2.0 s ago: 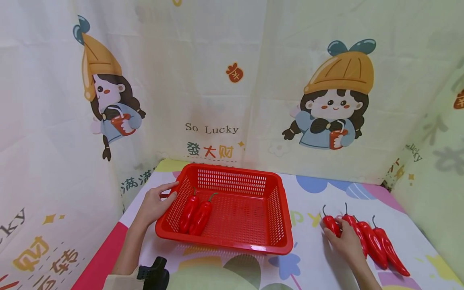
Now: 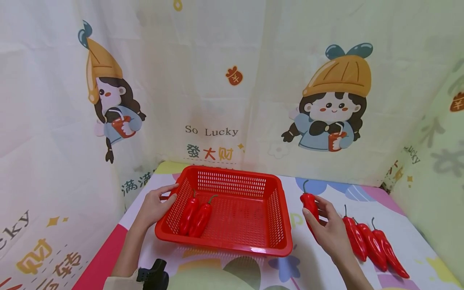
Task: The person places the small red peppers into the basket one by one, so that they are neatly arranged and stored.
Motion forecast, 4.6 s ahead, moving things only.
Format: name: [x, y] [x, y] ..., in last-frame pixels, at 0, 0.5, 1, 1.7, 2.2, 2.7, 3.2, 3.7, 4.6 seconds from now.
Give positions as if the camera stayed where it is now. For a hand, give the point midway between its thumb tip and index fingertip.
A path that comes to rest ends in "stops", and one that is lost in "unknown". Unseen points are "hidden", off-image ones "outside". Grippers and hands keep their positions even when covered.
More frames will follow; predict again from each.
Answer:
small red pepper: [311, 209] [297, 207] [282, 203] [263, 208] [252, 211] [241, 214] [222, 217] [214, 218] [214, 218]
right hand: [310, 205] [295, 199] [280, 198] [261, 199] [253, 200] [243, 203] [237, 208] [235, 209] [246, 205]

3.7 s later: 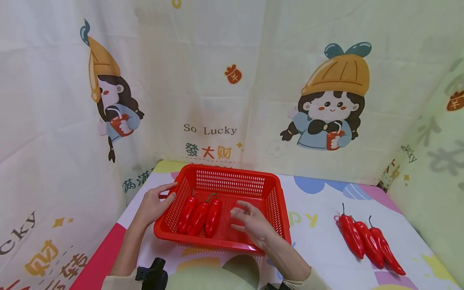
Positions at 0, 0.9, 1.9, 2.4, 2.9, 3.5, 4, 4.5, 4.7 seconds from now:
right hand: [234, 208] [245, 203] [271, 203] [287, 205] [300, 205] [316, 209] [328, 214] [339, 215] [344, 216]

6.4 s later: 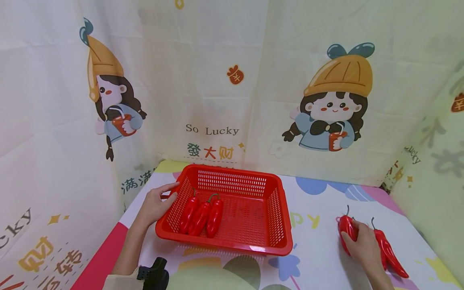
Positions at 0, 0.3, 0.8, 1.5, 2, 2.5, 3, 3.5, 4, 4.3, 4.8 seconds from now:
small red pepper: [347, 233] [346, 233] [343, 229] [334, 222] [321, 217] [311, 213] [298, 209] [279, 208] [263, 210] [256, 210] [252, 210]
right hand: [352, 232] [352, 232] [349, 226] [338, 218] [325, 215] [314, 209] [301, 203] [281, 204] [264, 206] [258, 205] [253, 205]

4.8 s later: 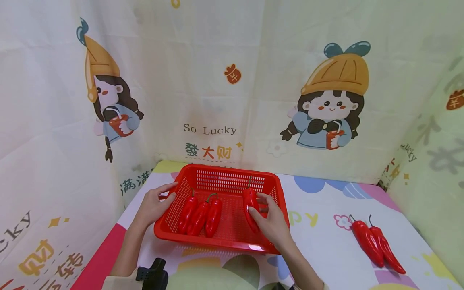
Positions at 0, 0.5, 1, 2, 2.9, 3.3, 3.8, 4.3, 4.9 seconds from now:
small red pepper: [251, 209] [236, 216] [225, 218] stops
right hand: [252, 204] [246, 205] [246, 206] [267, 200] [292, 205] [300, 210] [310, 215] [324, 220] [337, 221]

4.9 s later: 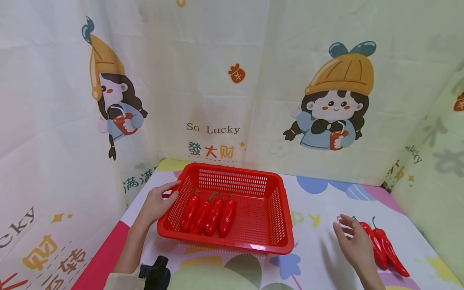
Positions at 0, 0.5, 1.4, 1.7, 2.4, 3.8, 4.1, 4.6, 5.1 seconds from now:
small red pepper: [375, 246] [375, 246] [367, 234] [366, 234] [361, 237] [341, 220] [334, 217] [323, 212] [313, 210]
right hand: [340, 222] [355, 223] [372, 237] [372, 240] [366, 241] [347, 221] [340, 218] [329, 212] [317, 209]

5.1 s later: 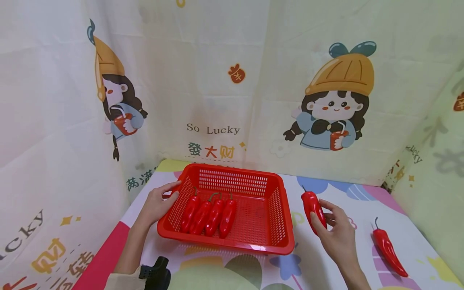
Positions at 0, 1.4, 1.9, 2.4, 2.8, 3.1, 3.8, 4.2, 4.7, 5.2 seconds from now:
small red pepper: [313, 211] [282, 205] [270, 205] [262, 206] [258, 207] [252, 209] [241, 221] stops
right hand: [317, 209] [283, 203] [271, 204] [261, 204] [256, 204] [252, 205] [251, 206] [259, 201] [277, 202] [291, 205]

